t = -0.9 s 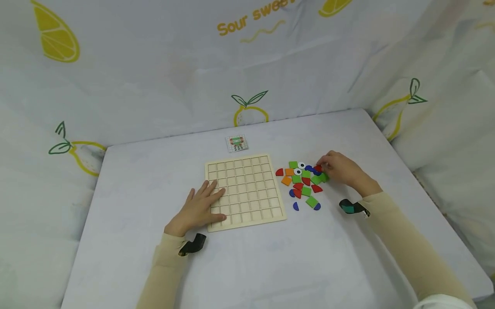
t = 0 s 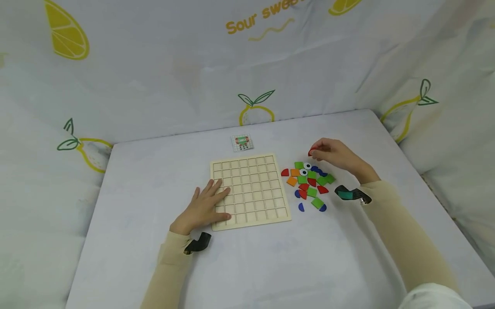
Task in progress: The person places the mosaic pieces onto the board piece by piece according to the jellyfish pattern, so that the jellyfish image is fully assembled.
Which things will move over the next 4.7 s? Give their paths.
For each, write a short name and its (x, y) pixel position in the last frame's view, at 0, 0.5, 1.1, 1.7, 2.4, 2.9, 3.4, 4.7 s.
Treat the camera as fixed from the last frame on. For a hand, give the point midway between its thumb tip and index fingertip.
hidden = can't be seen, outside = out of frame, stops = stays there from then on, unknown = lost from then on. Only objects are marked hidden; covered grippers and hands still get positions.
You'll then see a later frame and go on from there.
red quarter-circle mosaic piece: (312, 153) (299, 141) (275, 147) (264, 159) (263, 166) stops
right hand: (317, 152) (304, 141) (282, 146) (270, 156) (268, 164) stops

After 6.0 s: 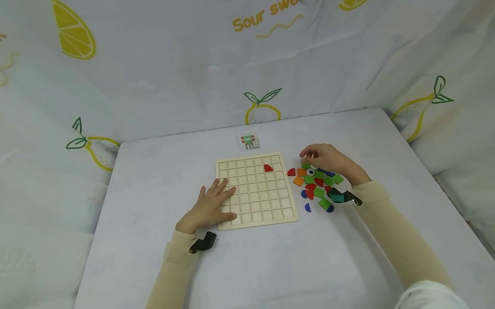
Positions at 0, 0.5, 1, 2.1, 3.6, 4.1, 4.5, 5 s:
green square mosaic piece: (306, 165) (305, 164) (304, 164) (286, 153) (258, 168) stops
right hand: (308, 159) (309, 165) (311, 164) (294, 150) (262, 164) (263, 166) (263, 166) (270, 157)

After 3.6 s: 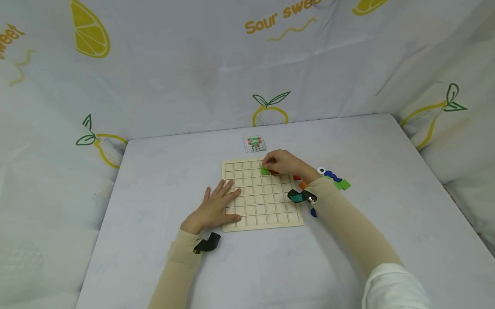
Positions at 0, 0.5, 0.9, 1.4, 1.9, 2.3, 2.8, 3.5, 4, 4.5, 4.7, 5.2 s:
green square mosaic piece: (345, 185) (345, 185) (345, 185) (345, 185) (345, 185) (345, 185) (345, 185) (345, 184) (343, 172) (327, 154) (320, 151) (299, 147)
right hand: (269, 167) (269, 169) (269, 169) (277, 160) (305, 158) (328, 160) (349, 172) (353, 184) (353, 172) (338, 154) (329, 149) (309, 145)

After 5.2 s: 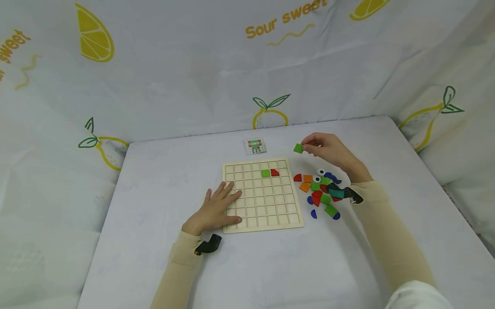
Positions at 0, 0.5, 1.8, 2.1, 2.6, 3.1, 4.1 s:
green square mosaic piece: (299, 149) (276, 149) (257, 169) (257, 172) stops
right hand: (309, 147) (286, 146) (263, 165) (262, 168) (262, 171) (266, 164) (282, 162)

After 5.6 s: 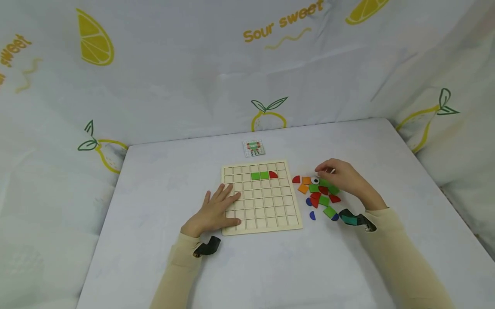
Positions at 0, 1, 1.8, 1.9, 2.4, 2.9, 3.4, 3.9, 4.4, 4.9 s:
green square mosaic piece: (333, 190) (333, 190) (333, 189) (333, 189) (328, 182) (298, 164) (274, 159) (257, 159) (248, 164) (247, 173)
right hand: (323, 173) (342, 188) (342, 192) (342, 191) (336, 182) (308, 163) (283, 158) (265, 158) (255, 163) (252, 169)

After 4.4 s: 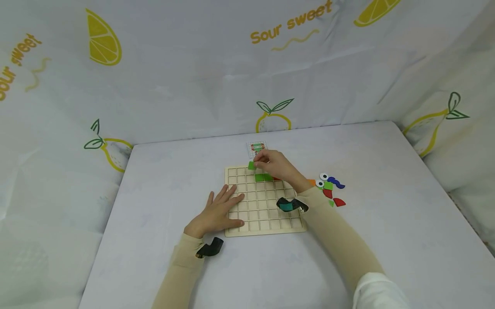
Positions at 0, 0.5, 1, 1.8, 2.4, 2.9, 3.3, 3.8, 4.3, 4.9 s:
green square mosaic piece: (252, 166) (251, 174) (250, 178) stops
red quarter-circle mosaic piece: (301, 182) (301, 182) (301, 182) (301, 182) (301, 182) (301, 182) (301, 182) (301, 181) (301, 179) (292, 166)
right hand: (260, 164) (257, 171) (256, 175) (257, 174) (282, 168) (301, 166) (304, 176) (306, 182) (307, 181) (297, 168)

